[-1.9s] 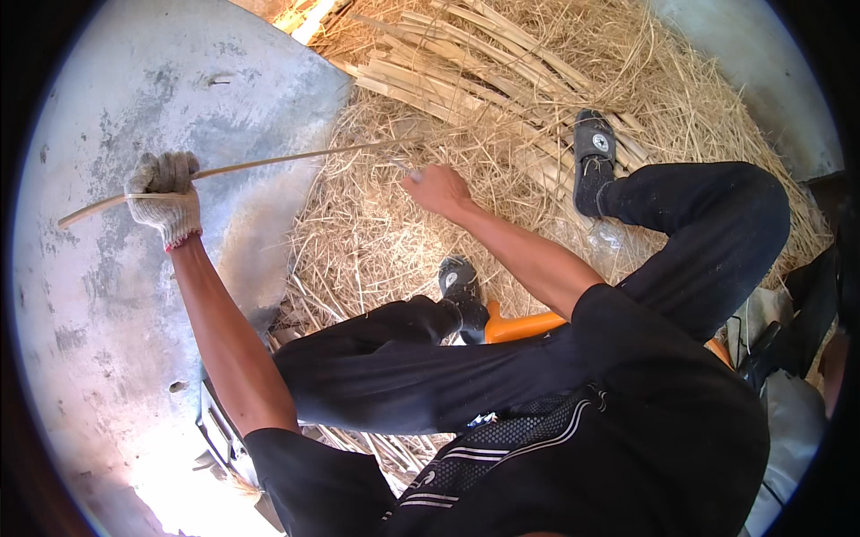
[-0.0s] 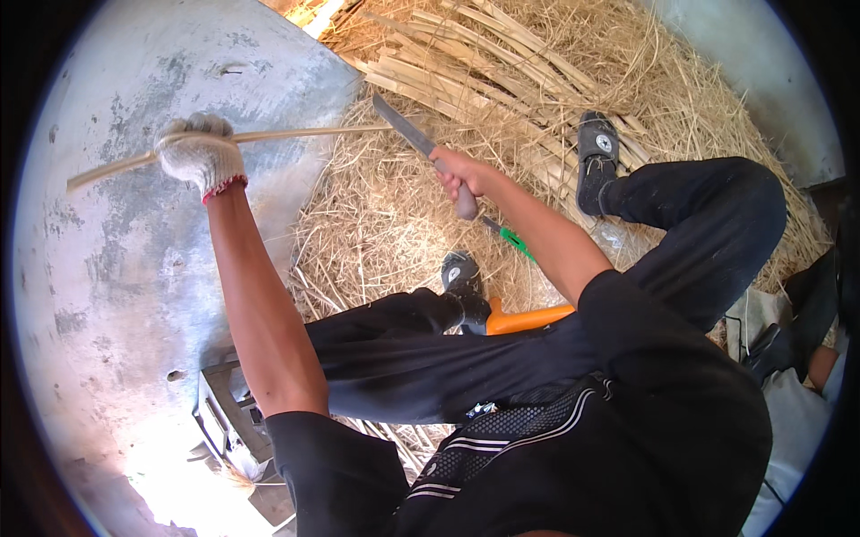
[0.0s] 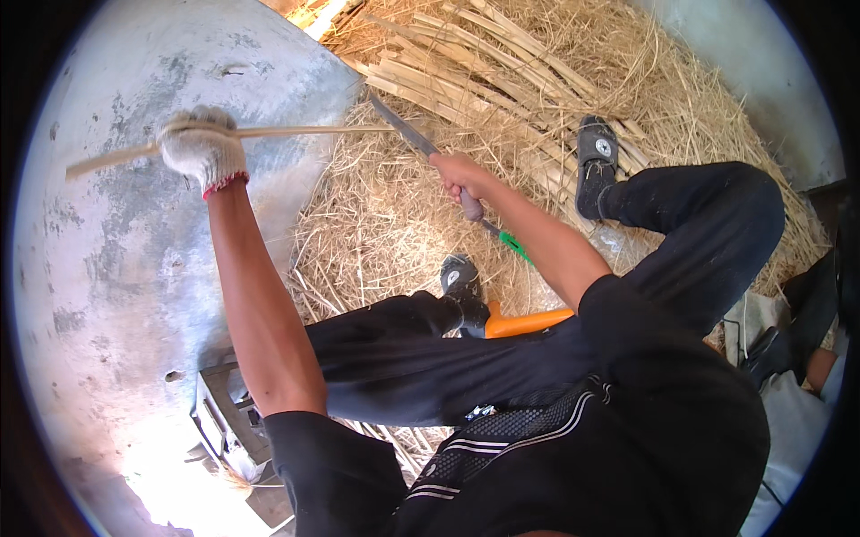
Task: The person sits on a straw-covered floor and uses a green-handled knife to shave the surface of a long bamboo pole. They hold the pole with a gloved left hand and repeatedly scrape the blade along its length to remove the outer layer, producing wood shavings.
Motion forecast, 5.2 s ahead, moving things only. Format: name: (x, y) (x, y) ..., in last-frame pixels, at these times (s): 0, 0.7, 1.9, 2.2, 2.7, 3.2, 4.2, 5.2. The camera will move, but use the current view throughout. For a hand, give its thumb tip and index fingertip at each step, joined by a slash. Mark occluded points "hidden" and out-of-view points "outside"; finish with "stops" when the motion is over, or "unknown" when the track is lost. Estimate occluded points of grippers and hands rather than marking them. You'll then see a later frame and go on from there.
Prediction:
long bamboo strip: (255, 132) (261, 93) (277, 80) (273, 90) (271, 99) (269, 97) (278, 98) (285, 94)
large knife with brown handle: (425, 145) (435, 148) (432, 143) (431, 165) (432, 163) (439, 162) (431, 170) (446, 165)
left hand: (174, 115)/(183, 133) (198, 62)/(207, 71) (204, 37)/(217, 43) (184, 45)/(215, 46) (186, 61)/(205, 68) (192, 57)/(192, 75) (197, 61)/(202, 64) (209, 52)/(204, 60)
right hand: (429, 162)/(444, 178) (444, 165)/(456, 177) (455, 174)/(464, 188) (436, 184)/(447, 202) (435, 178)/(444, 185) (436, 176)/(448, 192) (426, 181)/(434, 202) (440, 167)/(453, 192)

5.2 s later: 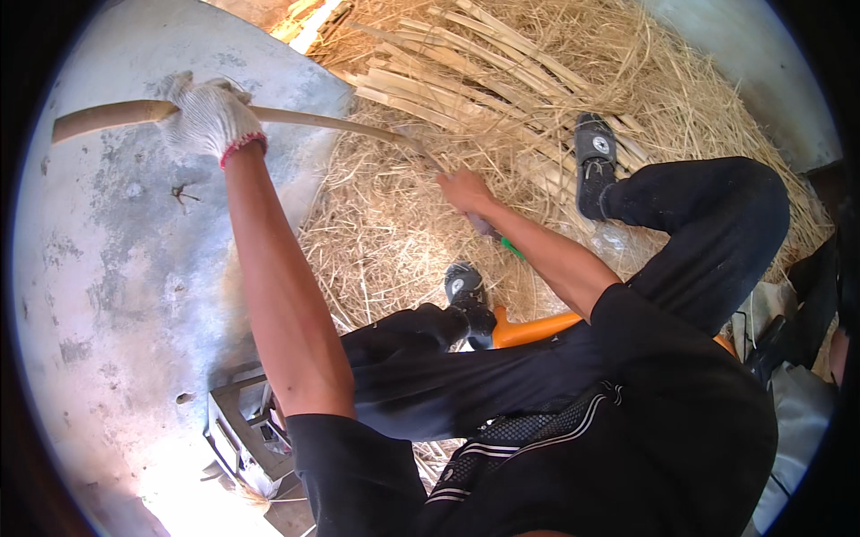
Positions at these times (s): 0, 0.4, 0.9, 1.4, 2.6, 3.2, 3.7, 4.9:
long bamboo strip: (269, 114) (270, 116) (269, 131) (261, 143) (263, 140) (261, 149) (207, 186) (152, 178)
large knife with brown handle: (441, 172) (448, 164) (460, 172) (446, 173) (463, 176) (467, 183) (414, 218) (414, 218)
left hand: (186, 79)/(182, 87) (192, 79)/(177, 82) (161, 109)/(179, 105) (156, 111)/(184, 115) (159, 118)/(180, 116) (163, 137)/(174, 133) (60, 195)/(74, 191) (126, 236)/(154, 194)
right hand: (435, 175)/(450, 198) (450, 176)/(462, 191) (469, 186)/(482, 196) (446, 186)/(457, 201) (475, 197)/(487, 202) (478, 204)/(491, 213) (389, 167)/(399, 168) (343, 241)/(349, 264)

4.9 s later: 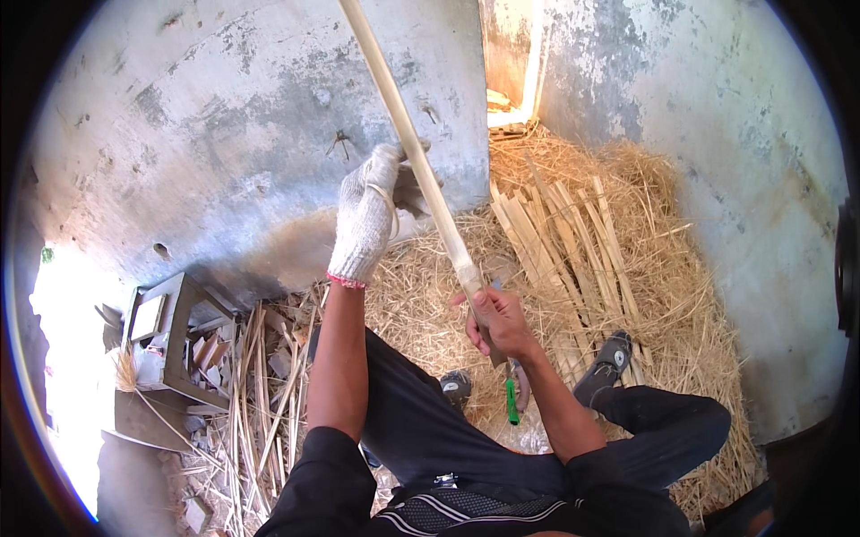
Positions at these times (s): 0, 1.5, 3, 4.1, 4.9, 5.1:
long bamboo strip: (403, 128) (428, 169) (578, 242) (535, 266) (503, 246) (542, 256)
green-handled knife: (511, 392) (510, 409) (655, 220) (540, 300) (561, 276) (551, 314)
left hand: (395, 143)/(420, 147) (433, 172)/(447, 163) (544, 263)/(574, 298) (513, 338)/(515, 326) (494, 370)/(482, 350) (517, 378)/(513, 355)
right hand: (476, 289)/(455, 304) (504, 386)/(511, 382) (626, 225)/(615, 242) (521, 314)/(547, 304) (553, 284)/(571, 279) (535, 338)/(569, 317)

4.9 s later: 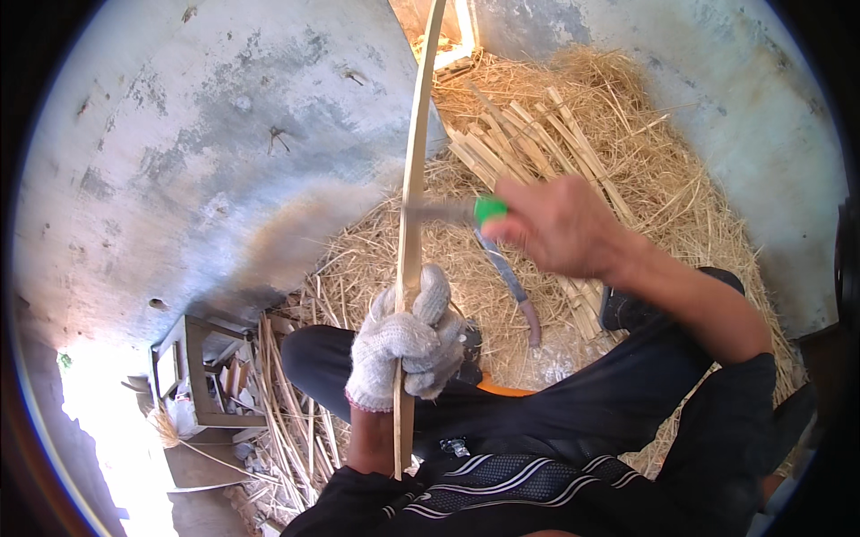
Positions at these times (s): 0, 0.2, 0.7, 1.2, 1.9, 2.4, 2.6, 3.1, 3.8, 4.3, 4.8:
long bamboo strip: (413, 195) (465, 191) (498, 254) (492, 199) (513, 206) (472, 146) (532, 146) (557, 118) (537, 140) (543, 148) (556, 217)
green-handled knife: (486, 209) (486, 259) (494, 279) (501, 298) (566, 180) (602, 98) (588, 114) (609, 114) (594, 148) (557, 188) (662, 54)
left hand: (437, 338)/(424, 315) (466, 341)/(462, 314) (518, 366)/(501, 356) (490, 368)/(491, 333) (475, 425)/(459, 408) (502, 366)/(481, 359) (522, 361)/(502, 354) (529, 347)/(519, 345) (529, 335)/(525, 342) (494, 239)/(515, 323) (495, 304)/(500, 365)
right hand: (492, 219)/(521, 206) (487, 287)/(528, 252) (544, 129)/(567, 138) (501, 323)/(536, 284) (605, 67)/(615, 104) (568, 106)/(553, 118) (550, 124)/(531, 131) (567, 128)/(543, 133) (554, 161)/(534, 176) (552, 173)/(570, 173) (644, 61)/(645, 83)

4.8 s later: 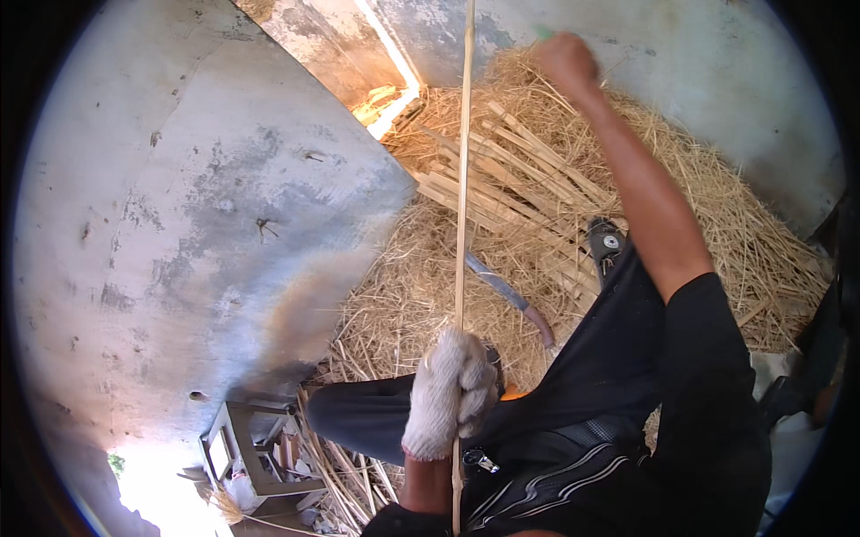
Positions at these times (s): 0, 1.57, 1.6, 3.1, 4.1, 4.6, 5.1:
long bamboo strip: (461, 228) (398, 202) (396, 209) (444, 219) (385, 233) (467, 239) (401, 244)
green-handled knife: (542, 34) (425, 177) (422, 164) (472, 79) (420, 227) (471, 85) (461, 132)
left hand: (432, 314)/(456, 363) (377, 207)/(402, 269) (381, 214)/(407, 273) (466, 335)/(462, 360) (379, 268)/(407, 317) (472, 288)/(481, 323) (425, 285)/(437, 305)
right hand: (529, 49)/(539, 69) (424, 150)/(452, 166) (437, 129)/(458, 148) (481, 80)/(494, 96) (420, 204)/(438, 210) (482, 100)/(492, 108) (430, 135)/(474, 154)

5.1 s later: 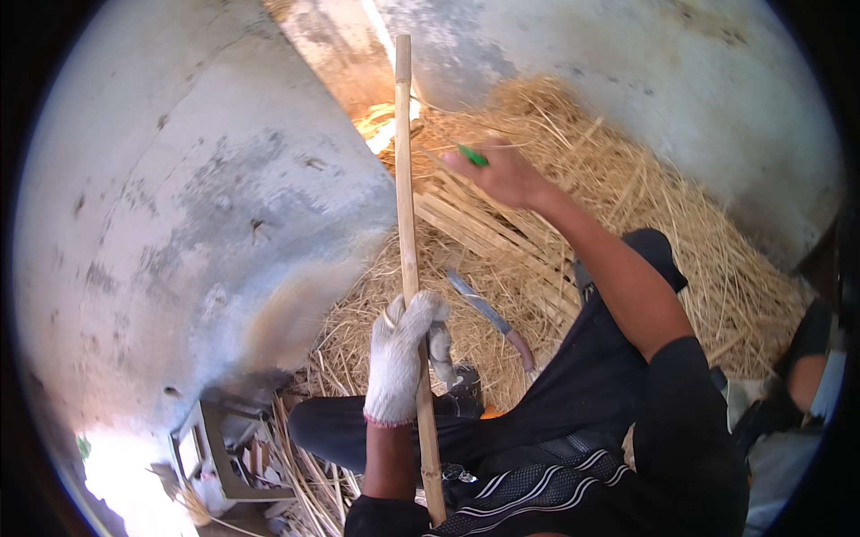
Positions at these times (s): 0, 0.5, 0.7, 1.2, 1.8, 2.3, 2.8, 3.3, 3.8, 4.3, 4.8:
long bamboo strip: (407, 255) (397, 258) (389, 255) (407, 261) (445, 258) (403, 261) (518, 289) (408, 261) (415, 254) (427, 277) (435, 277)
green-handled knife: (470, 156) (425, 191) (428, 200) (428, 216) (471, 122) (431, 217) (432, 208) (433, 199) (441, 191) (433, 164) (453, 159)
left hand: (427, 296)/(437, 317) (382, 292)/(428, 301) (397, 299)/(417, 306) (406, 288)/(434, 305) (440, 307)/(464, 327) (406, 300)/(439, 313) (504, 364)/(519, 394) (426, 323)/(434, 362) (433, 341)/(436, 379) (439, 348)/(439, 384) (431, 347)/(441, 386)
right hand: (441, 155)/(480, 178) (394, 205)/(390, 226) (396, 224)/(401, 244) (421, 199)/(436, 204) (457, 142)/(483, 161) (424, 199)/(441, 210) (507, 110)/(507, 127) (433, 191)/(447, 203) (442, 188)/(451, 193) (443, 175)/(456, 187) (452, 182)/(476, 192)

